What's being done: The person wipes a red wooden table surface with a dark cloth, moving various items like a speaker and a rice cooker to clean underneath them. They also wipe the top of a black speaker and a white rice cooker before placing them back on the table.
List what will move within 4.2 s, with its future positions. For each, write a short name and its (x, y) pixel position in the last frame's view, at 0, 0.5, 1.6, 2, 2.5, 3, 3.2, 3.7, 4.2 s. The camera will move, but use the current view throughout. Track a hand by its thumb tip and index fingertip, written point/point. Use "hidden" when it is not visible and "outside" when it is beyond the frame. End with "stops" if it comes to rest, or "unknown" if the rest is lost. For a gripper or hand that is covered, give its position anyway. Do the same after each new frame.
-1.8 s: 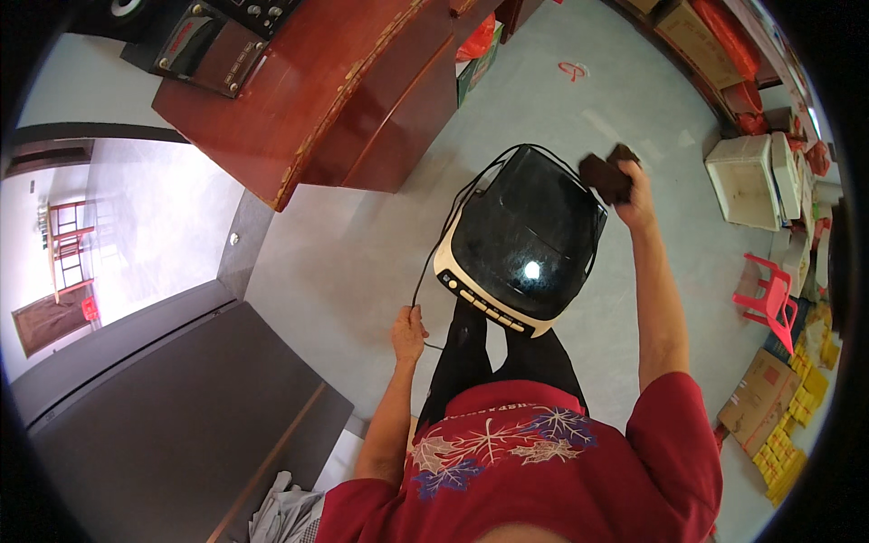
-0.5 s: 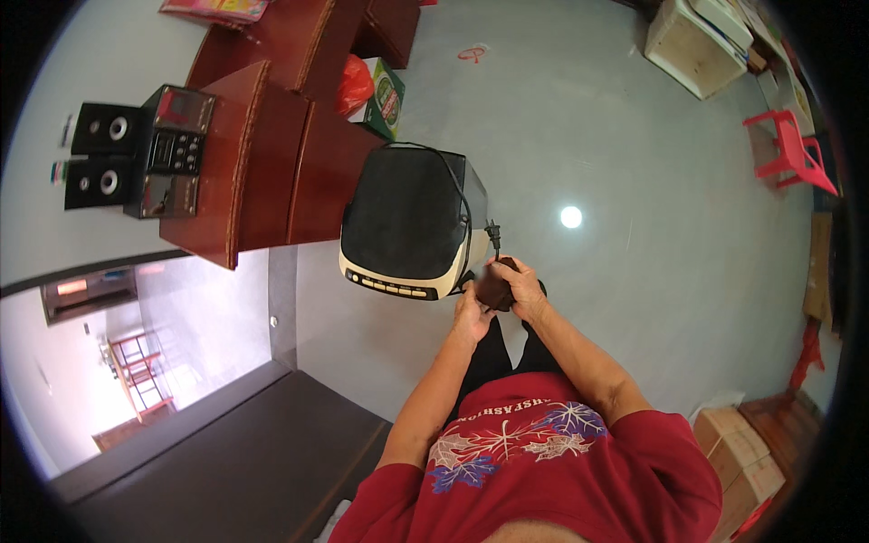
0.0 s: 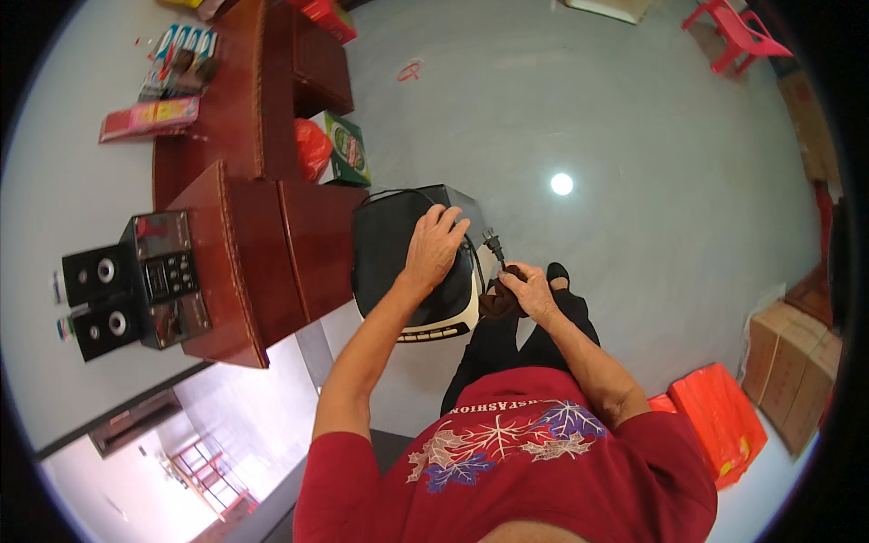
dark brown cloth: (504, 295) (494, 303) (527, 235) (428, 192) (452, 193) (413, 212) (427, 206) (401, 204) (377, 202)
black and cream air cooler: (418, 262) (418, 262) (421, 257) (410, 254) (406, 229) stops
black power cord with plug: (472, 247) (466, 248) (426, 223) stops
left hand: (457, 236)/(464, 224) (466, 235)/(460, 234) (417, 223)/(387, 204) (436, 241)/(402, 220) (441, 247)/(406, 230) stops
right hand: (502, 276)/(499, 276) (485, 285)/(480, 286) (532, 211)/(529, 205) (424, 183)/(418, 177) (455, 190)/(456, 192) (433, 212)/(416, 216) (443, 202)/(431, 208) (409, 211)/(395, 212) (388, 208)/(380, 201)

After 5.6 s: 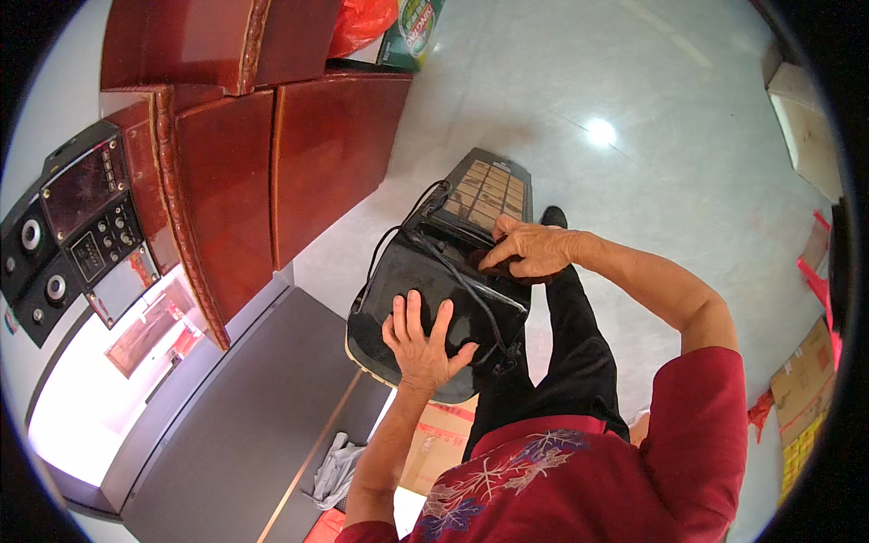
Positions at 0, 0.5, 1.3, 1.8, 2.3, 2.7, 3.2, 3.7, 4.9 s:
dark brown cloth: (500, 263) (526, 271) (539, 284) (518, 270) (549, 244) (445, 234) (453, 213) (488, 223) (488, 231)
right hand: (509, 268)/(476, 267) (528, 268)/(500, 257) (540, 291)/(527, 282) (538, 282)/(514, 278) (538, 255)/(532, 249) (442, 249)/(444, 236) (453, 230)/(450, 214) (449, 247)/(454, 208) (478, 257)/(447, 254)

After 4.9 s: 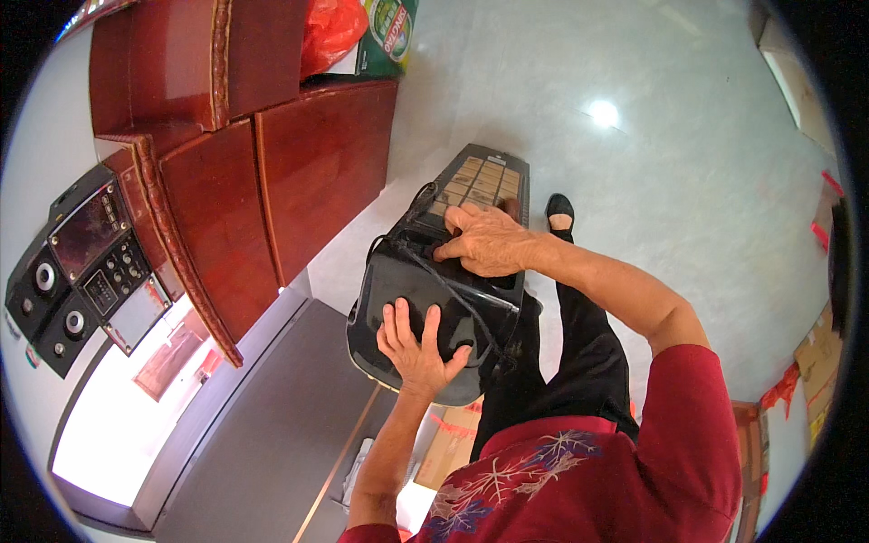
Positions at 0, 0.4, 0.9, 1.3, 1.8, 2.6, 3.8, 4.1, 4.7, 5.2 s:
dark brown cloth: (478, 231) (449, 252) (492, 264) (521, 217) (507, 272) (485, 310) (389, 348) (384, 305) (354, 330) (424, 364)
right hand: (470, 258)/(439, 258) (476, 254)/(445, 256) (517, 263)/(482, 258) (528, 218)/(525, 198) (503, 295)/(510, 267) (482, 321)/(486, 304) (453, 392)/(452, 375) (554, 366)/(558, 350) (576, 352)/(581, 338) (509, 382)/(514, 371)

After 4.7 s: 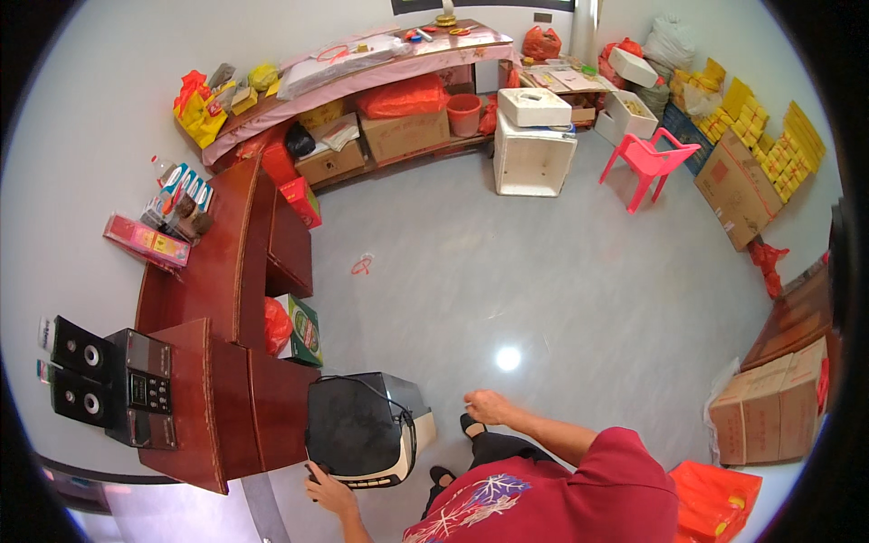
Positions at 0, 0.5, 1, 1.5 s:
dark brown cloth: (318, 474) (374, 476) (360, 454) (554, 454)
left hand: (326, 476)/(310, 462) (371, 480)/(367, 459) (352, 452)/(350, 441) (560, 445)/(553, 432)
right hand: (468, 408)/(467, 403) (446, 463)/(448, 459) (502, 475)/(503, 471) (575, 460)/(573, 437)

